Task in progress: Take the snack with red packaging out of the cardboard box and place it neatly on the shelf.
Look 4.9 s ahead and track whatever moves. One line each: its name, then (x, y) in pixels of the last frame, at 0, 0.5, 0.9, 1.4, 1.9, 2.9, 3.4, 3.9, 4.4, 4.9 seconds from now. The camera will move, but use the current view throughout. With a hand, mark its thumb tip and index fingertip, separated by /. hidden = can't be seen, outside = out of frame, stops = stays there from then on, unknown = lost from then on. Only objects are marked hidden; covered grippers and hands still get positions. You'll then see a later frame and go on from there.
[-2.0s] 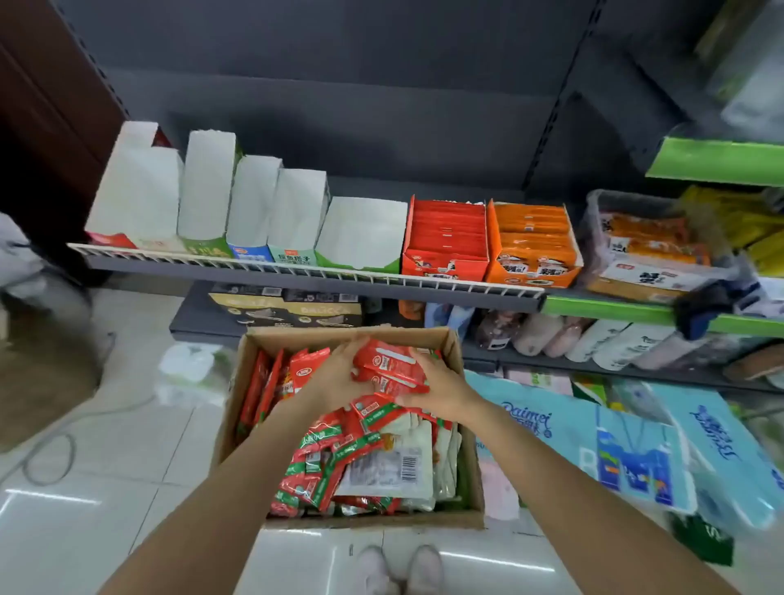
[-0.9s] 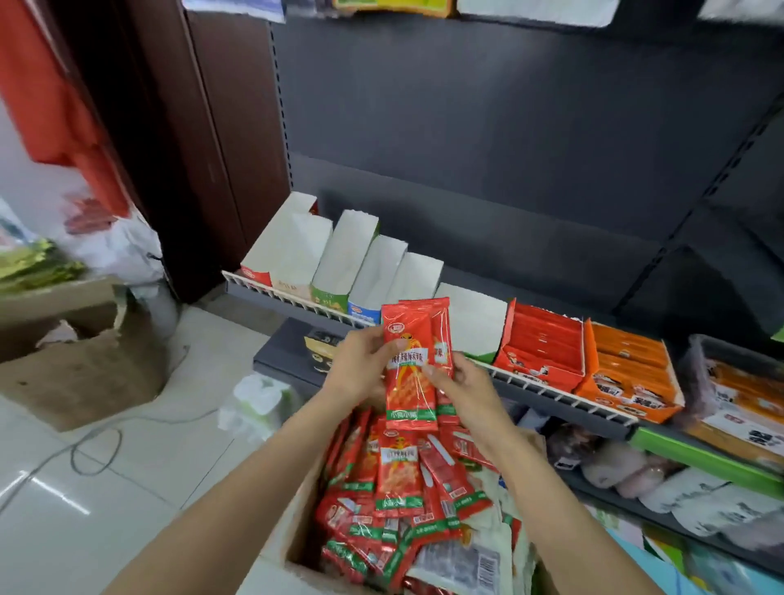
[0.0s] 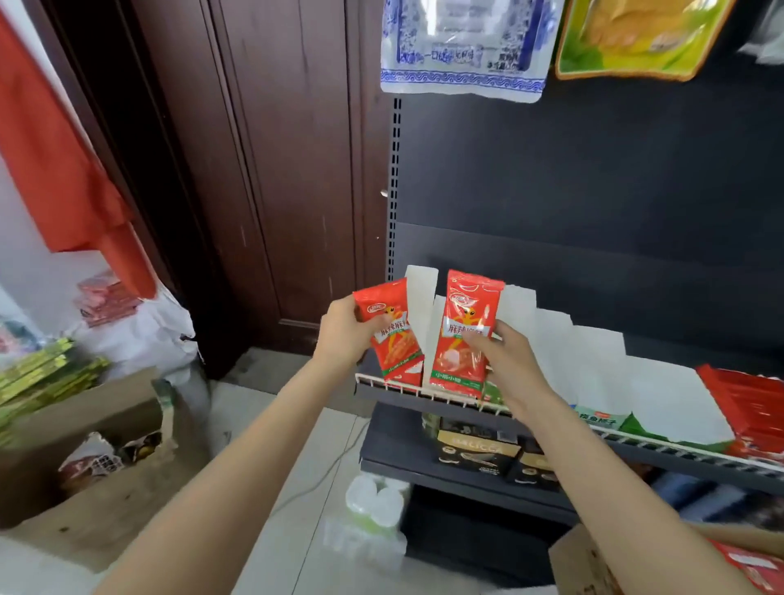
red snack packet: (467, 332) (425, 258) (424, 269) (423, 276) (417, 287) stops
red snack packet: (390, 329) (396, 260) (402, 256) hidden hidden hidden hidden hidden hidden hidden
left hand: (390, 314)/(380, 306) (400, 243)/(401, 243) (398, 248)/(405, 238) (396, 267)/(408, 266) (399, 269)/(408, 257) (408, 261)/(410, 246) (530, 302)/(540, 300) (728, 521)/(725, 514) outside/(678, 527) outside/(756, 542)
right hand: (460, 326)/(463, 319) (416, 255)/(420, 246) (413, 264)/(420, 254) (412, 269)/(425, 260) (416, 271)/(423, 268) (421, 257)/(427, 250) (566, 333)/(559, 326) outside outside/(778, 588) outside

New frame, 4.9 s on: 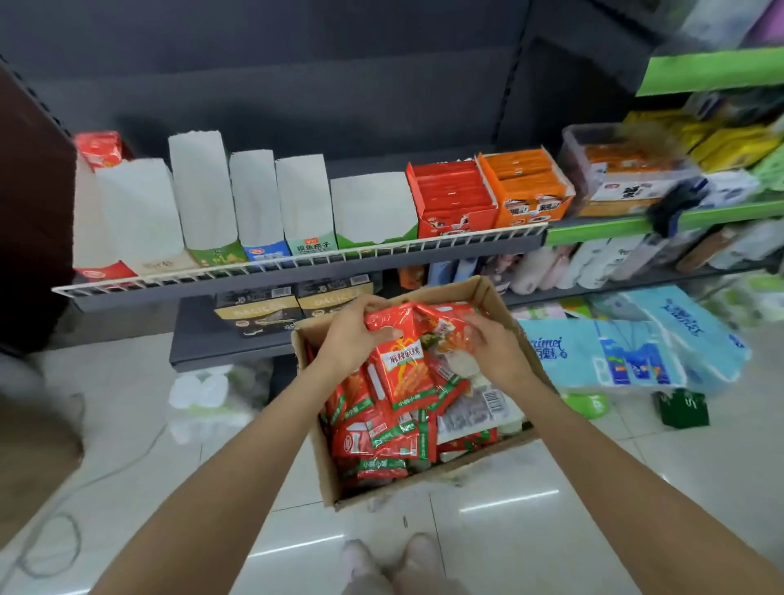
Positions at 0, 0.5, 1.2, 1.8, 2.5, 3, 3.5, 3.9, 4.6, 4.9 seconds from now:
red snack packet: (402, 357) (376, 313) (75, 237) outside (61, 120) (67, 120) (90, 165) (94, 178) (86, 177) (86, 177)
red snack packet: (446, 328) (406, 276) (62, 167) outside (74, 84) (73, 84) (82, 128) hidden hidden hidden
left hand: (400, 327)/(388, 302) (365, 271)/(355, 258) (81, 226)/(67, 198) outside (73, 155)/(70, 126) (72, 157)/(77, 133) (69, 154)/(79, 130) (71, 148)/(76, 124) (98, 146)/(109, 146) (256, 227)/(266, 233)
right hand: (465, 325)/(453, 322) (424, 290)/(403, 289) (86, 244)/(99, 229) (9, 122)/(16, 108) (58, 122)/(78, 112) (50, 115)/(87, 103) (77, 153)/(96, 130) (83, 150)/(89, 135) (150, 159)/(142, 154) (302, 256)/(298, 253)

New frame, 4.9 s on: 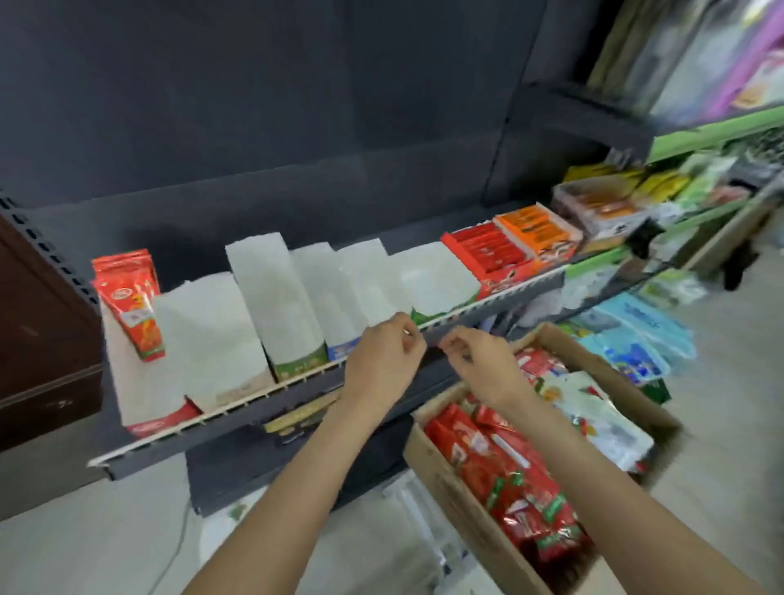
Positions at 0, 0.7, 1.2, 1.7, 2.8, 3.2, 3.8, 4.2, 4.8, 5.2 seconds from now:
red snack packet: hidden (492, 465) (545, 456) (575, 382) (79, 301) (70, 259) (86, 271) (107, 301) (123, 328) (143, 339)
red snack packet: hidden (523, 417) (560, 397) (539, 337) (71, 234) (54, 206) (84, 223) hidden hidden hidden
left hand: (418, 330)/(421, 333) (490, 440)/(492, 416) (532, 413)/(533, 413) (560, 346)/(521, 296) (70, 281)/(60, 272) (51, 238)/(50, 236) (68, 254)/(65, 243) (108, 284)/(101, 265) (126, 317)/(111, 271) (109, 277)/(119, 260)
right hand: (451, 348)/(439, 345) (550, 437)/(535, 400) (581, 398)/(565, 388) (559, 391)/(545, 370) (106, 315)/(112, 287) (84, 278)/(96, 253) (107, 286)/(118, 261) (113, 282)/(122, 261) (128, 294)/(130, 282) (161, 267)/(154, 261)

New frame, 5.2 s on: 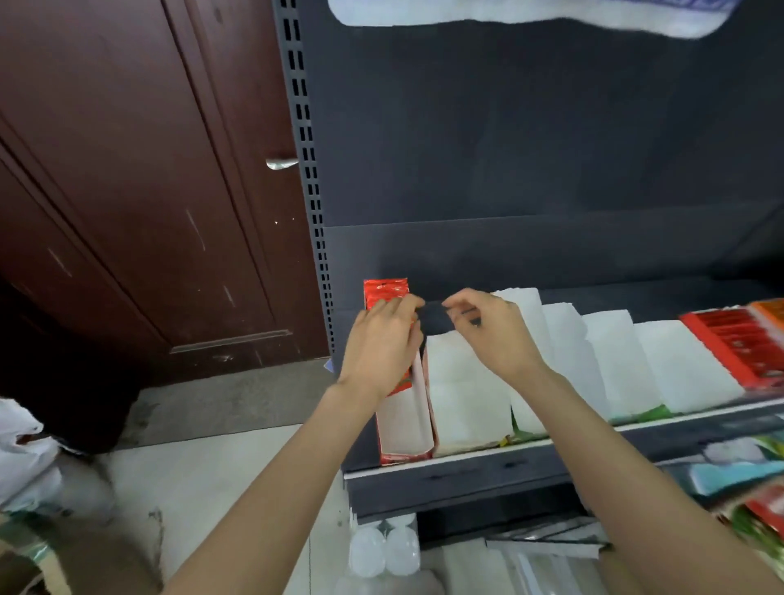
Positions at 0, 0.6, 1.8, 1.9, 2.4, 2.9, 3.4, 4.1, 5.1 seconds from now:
red snack packet: hidden hidden outside outside outside outside (767, 521) (552, 436) (397, 333)
red snack packet: hidden hidden outside outside outside outside outside (498, 428) (375, 295)
left hand: (416, 315)/(421, 298) (715, 500)/(712, 488) outside outside outside outside outside (487, 377)/(483, 382) (398, 334)/(390, 308)
right hand: (455, 313)/(445, 303) (753, 523)/(725, 506) outside outside outside outside outside (568, 441)/(569, 424) (409, 347)/(404, 325)

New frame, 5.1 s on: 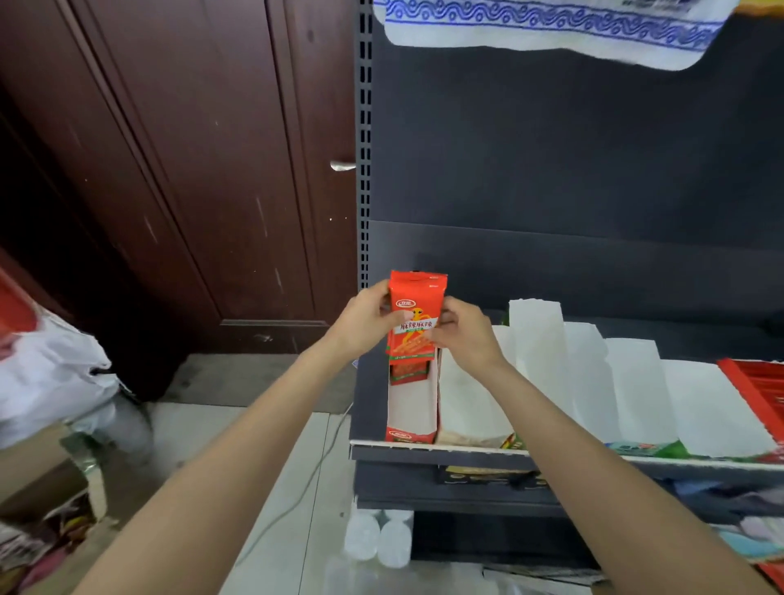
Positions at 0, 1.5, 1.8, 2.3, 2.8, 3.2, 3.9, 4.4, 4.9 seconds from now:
red snack packet: (415, 318) (409, 353) (414, 359) (422, 369) stops
red snack packet: hidden hidden hidden hidden hidden outside outside outside (662, 539)
left hand: (413, 313)/(411, 292) (409, 334)/(407, 298) (440, 333)/(451, 316) (758, 560)/(758, 545) outside outside outside outside (648, 469)/(640, 471)
right hand: (422, 328)/(421, 309) (411, 322)/(415, 296) (476, 334)/(470, 319) outside/(770, 574) outside outside outside outside (743, 557)/(748, 543)

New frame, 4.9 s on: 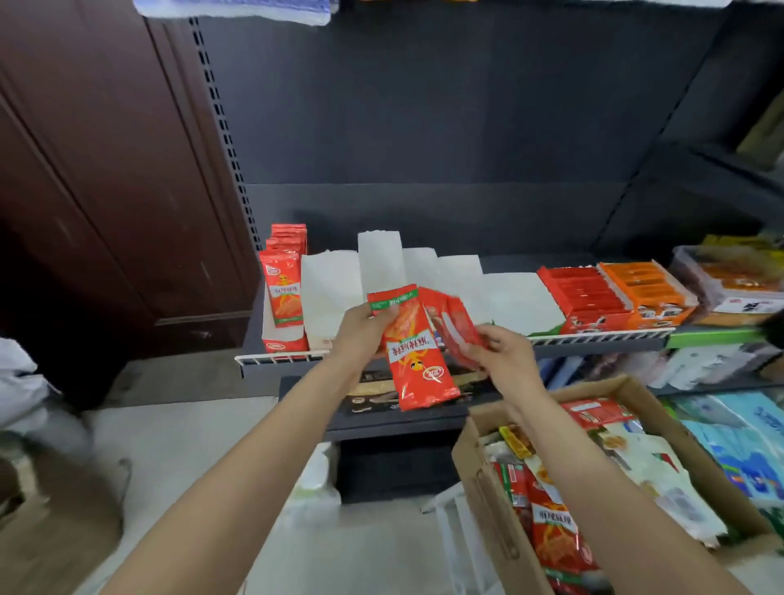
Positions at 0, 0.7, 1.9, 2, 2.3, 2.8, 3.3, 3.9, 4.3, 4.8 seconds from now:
red snack packet: (452, 328) (324, 270) (275, 252) (272, 258) (273, 272) (275, 283) (278, 294) stops
red snack packet: (412, 347) (276, 252) (247, 240) (250, 248) (263, 235) hidden hidden hidden hidden hidden
left hand: (395, 300)/(399, 308) (262, 251)/(240, 239) (256, 236)/(263, 237) (260, 246)/(264, 244) (261, 262)/(261, 253) (268, 273)/(265, 260) (269, 267)/(271, 249) (330, 268)/(340, 262) (520, 357)/(523, 357) (575, 471)/(550, 415)
right hand: (461, 349)/(455, 334) (331, 267)/(335, 260) (257, 244)/(281, 230) (254, 251)/(270, 240) (264, 261)/(278, 251) (264, 267)/(272, 234) (274, 270)/(276, 248) (370, 274)/(364, 269) (553, 391)/(548, 386) (591, 445)/(584, 386)

